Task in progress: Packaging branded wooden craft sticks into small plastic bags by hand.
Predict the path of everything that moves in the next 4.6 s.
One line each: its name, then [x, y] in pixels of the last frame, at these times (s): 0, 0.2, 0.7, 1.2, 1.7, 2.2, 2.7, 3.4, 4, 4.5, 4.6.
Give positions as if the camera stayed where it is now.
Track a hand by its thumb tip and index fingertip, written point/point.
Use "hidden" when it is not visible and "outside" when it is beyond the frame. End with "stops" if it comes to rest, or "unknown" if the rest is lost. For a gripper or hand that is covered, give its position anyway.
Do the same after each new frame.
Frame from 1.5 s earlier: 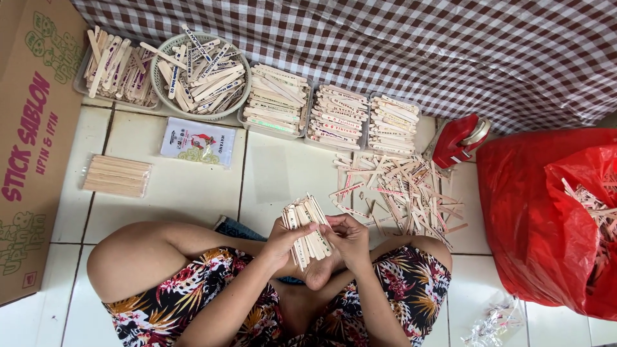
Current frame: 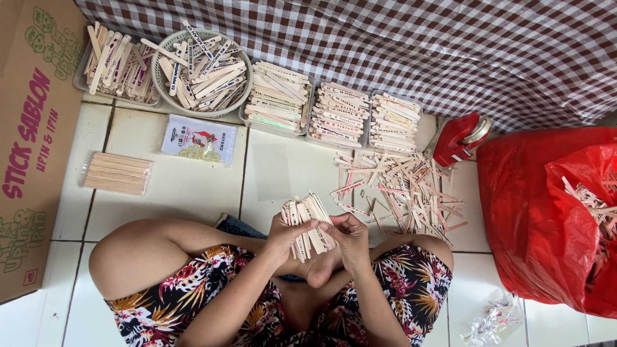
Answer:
left hand: [325, 224]/[313, 215] [323, 225]/[312, 216] [325, 221]/[315, 213] [323, 221]/[315, 212] [324, 223]/[317, 216] [318, 213]/[314, 215] [321, 219]/[313, 217] [311, 210]/[313, 215] [316, 212]/[312, 216] [302, 199]/[305, 213] [305, 203]/[308, 212]
right hand: [321, 225]/[329, 219] [316, 231]/[326, 221] [319, 228]/[330, 220] [322, 226]/[336, 218] [320, 230]/[331, 220] [314, 231]/[329, 222] [313, 229]/[329, 219] [306, 233]/[326, 217] [308, 233]/[331, 216] [300, 236]/[328, 218] [301, 235]/[328, 216]

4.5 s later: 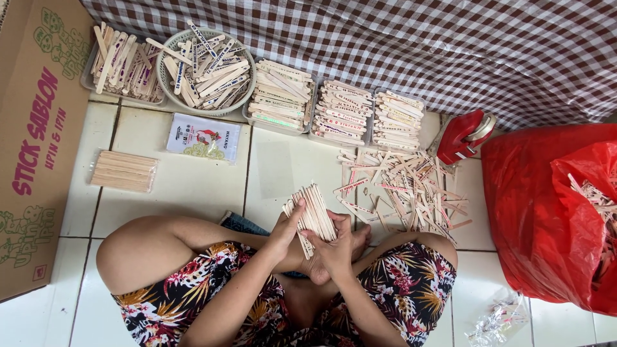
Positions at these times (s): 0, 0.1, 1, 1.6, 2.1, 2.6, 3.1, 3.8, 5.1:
bundle of printed wooden sticks: [310, 218] [310, 217] [325, 205] [321, 209] [329, 207] [323, 207] [328, 208] [325, 206] [305, 191]
left hand: [305, 196]/[308, 211] [308, 200]/[311, 209] [321, 213]/[320, 214] [322, 216]/[319, 216] [321, 215]/[319, 215] [321, 217]/[320, 215] [323, 216]/[322, 217] [321, 214]/[317, 212] [296, 170]/[298, 172]
right hand: [303, 234]/[331, 216] [304, 232]/[331, 214] [321, 221]/[347, 202] [316, 224]/[340, 207] [323, 222]/[350, 207] [312, 223]/[340, 203] [319, 229]/[349, 207] [314, 227]/[345, 204] [310, 203]/[311, 176]

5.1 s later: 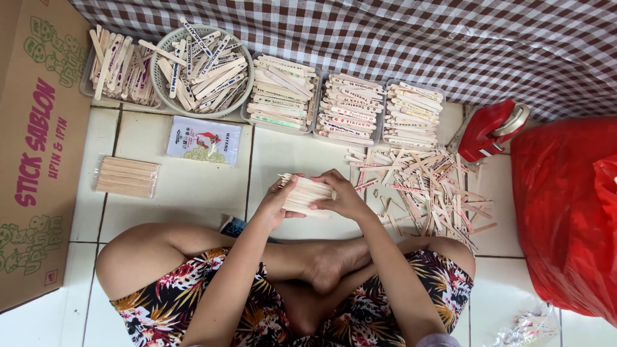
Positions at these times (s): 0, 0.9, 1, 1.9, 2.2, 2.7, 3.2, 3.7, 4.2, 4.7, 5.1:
bundle of printed wooden sticks: [307, 196] [302, 184] [301, 184] [324, 184] [312, 209] [306, 216] [309, 211] [313, 203] [316, 195] [314, 192] [308, 193]
left hand: [296, 174]/[300, 174] [306, 205]/[312, 169] [307, 206]/[311, 169] [275, 199]/[277, 196] [284, 189]/[280, 190] [291, 185]/[284, 187] [293, 193]/[292, 193] [289, 195]/[288, 198] [289, 198]/[298, 193] [289, 198]/[296, 189] [286, 206]/[294, 186]
right hand: [312, 208]/[313, 179] [316, 192]/[319, 161] [315, 198]/[315, 164] [323, 202]/[324, 175] [316, 228]/[314, 198] [309, 237]/[306, 206] [312, 231]/[311, 203] [315, 222]/[317, 194] [313, 213]/[320, 187] [311, 210]/[320, 185] [310, 213]/[311, 184]

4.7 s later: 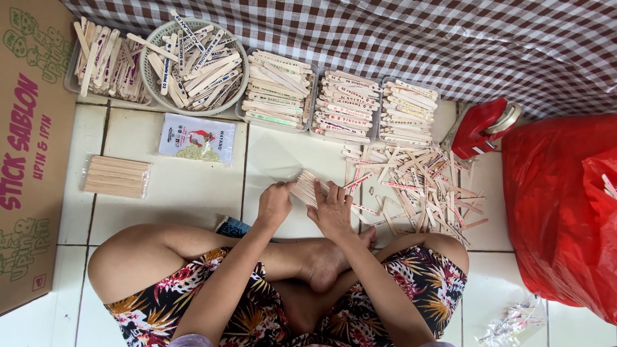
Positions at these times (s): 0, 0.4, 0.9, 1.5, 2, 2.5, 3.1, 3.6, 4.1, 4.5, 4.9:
bundle of printed wooden sticks: [310, 189] [305, 191] [298, 193] [292, 185] [289, 182] stops
small clear plastic bag: [276, 168] [274, 179] [273, 190] [292, 185] [290, 182] stops
left hand: [285, 195]/[293, 186] [283, 204]/[291, 183] [280, 211]/[288, 181] [303, 206]/[302, 177] [309, 204]/[307, 175] [305, 197]/[308, 174] [305, 197]/[303, 168] [306, 195]/[305, 169] [306, 197]/[312, 176] stops
right hand: [308, 208]/[317, 182] [307, 210]/[308, 181] [313, 202]/[321, 177] [320, 185]/[317, 182] [324, 174]/[324, 169] [318, 173]/[320, 157] [327, 174]/[325, 169] [327, 183]/[323, 178] [408, 143]/[406, 139] [408, 137]/[408, 134] [418, 121]/[416, 119]

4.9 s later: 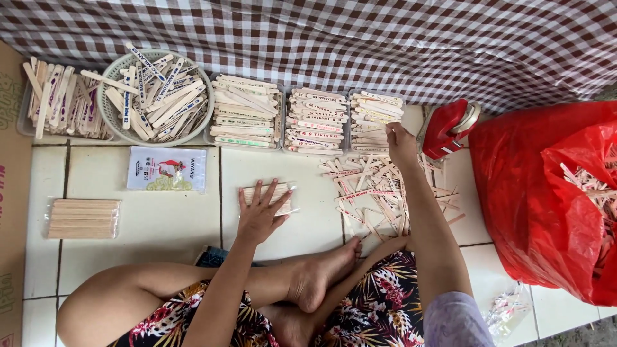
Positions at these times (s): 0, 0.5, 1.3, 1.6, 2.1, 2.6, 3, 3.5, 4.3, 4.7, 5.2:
single wooden craft stick: [388, 130] [346, 169] [305, 203] [303, 200] [331, 190] [305, 207] [297, 207] [284, 213] hidden hidden hidden
left hand: [286, 215]/[291, 192] [285, 214]/[282, 186] [287, 201]/[289, 200] [286, 199]/[291, 198] [290, 217]/[288, 188] [280, 212]/[281, 186] [283, 210]/[281, 185] [288, 212]/[285, 186] [286, 205]/[282, 184] [288, 205]/[282, 184] [293, 219]/[286, 190]
right hand: [388, 129]/[387, 127] [349, 166]/[341, 167] [317, 207]/[314, 203] [322, 201]/[324, 200] [339, 198]/[339, 195] [321, 202]/[320, 200] [313, 206]/[314, 201] [298, 214]/[302, 201] [296, 208]/[303, 198] [315, 192]/[312, 186] [371, 147]/[367, 144]

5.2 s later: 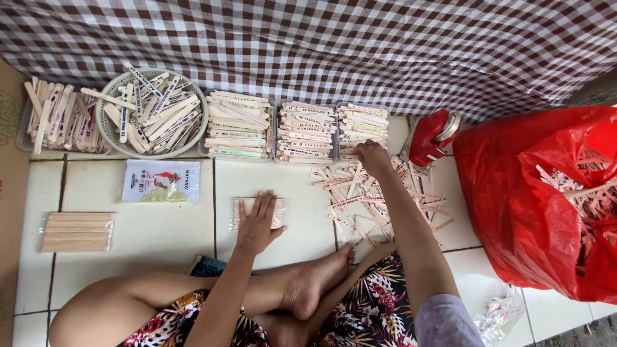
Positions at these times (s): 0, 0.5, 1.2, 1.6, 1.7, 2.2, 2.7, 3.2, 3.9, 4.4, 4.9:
small clear plastic bag: [258, 213] [258, 213] [258, 213] [258, 213] [258, 213] [265, 213] [266, 214] [268, 217] [271, 216] [271, 207] [270, 209]
single wooden craft stick: hidden hidden [374, 150] [324, 192] [322, 200] [299, 214] [309, 214] [286, 203] hidden hidden hidden
left hand: [285, 227]/[277, 199] [289, 225]/[288, 227] [279, 229]/[275, 198] [284, 228]/[275, 194] [285, 228]/[274, 194] [286, 231]/[275, 197] [286, 231]/[274, 193] [285, 238]/[279, 198] [288, 234]/[286, 204] [275, 220]/[272, 208] [275, 215]/[274, 195]
right hand: [359, 156]/[355, 154] [354, 158]/[353, 157] [369, 134]/[368, 132] [329, 182]/[317, 175] [320, 193]/[311, 186] [303, 220]/[301, 211] [308, 217]/[306, 210] [302, 206]/[301, 205] [293, 206]/[297, 196] [297, 213]/[297, 204] [297, 210]/[298, 197]

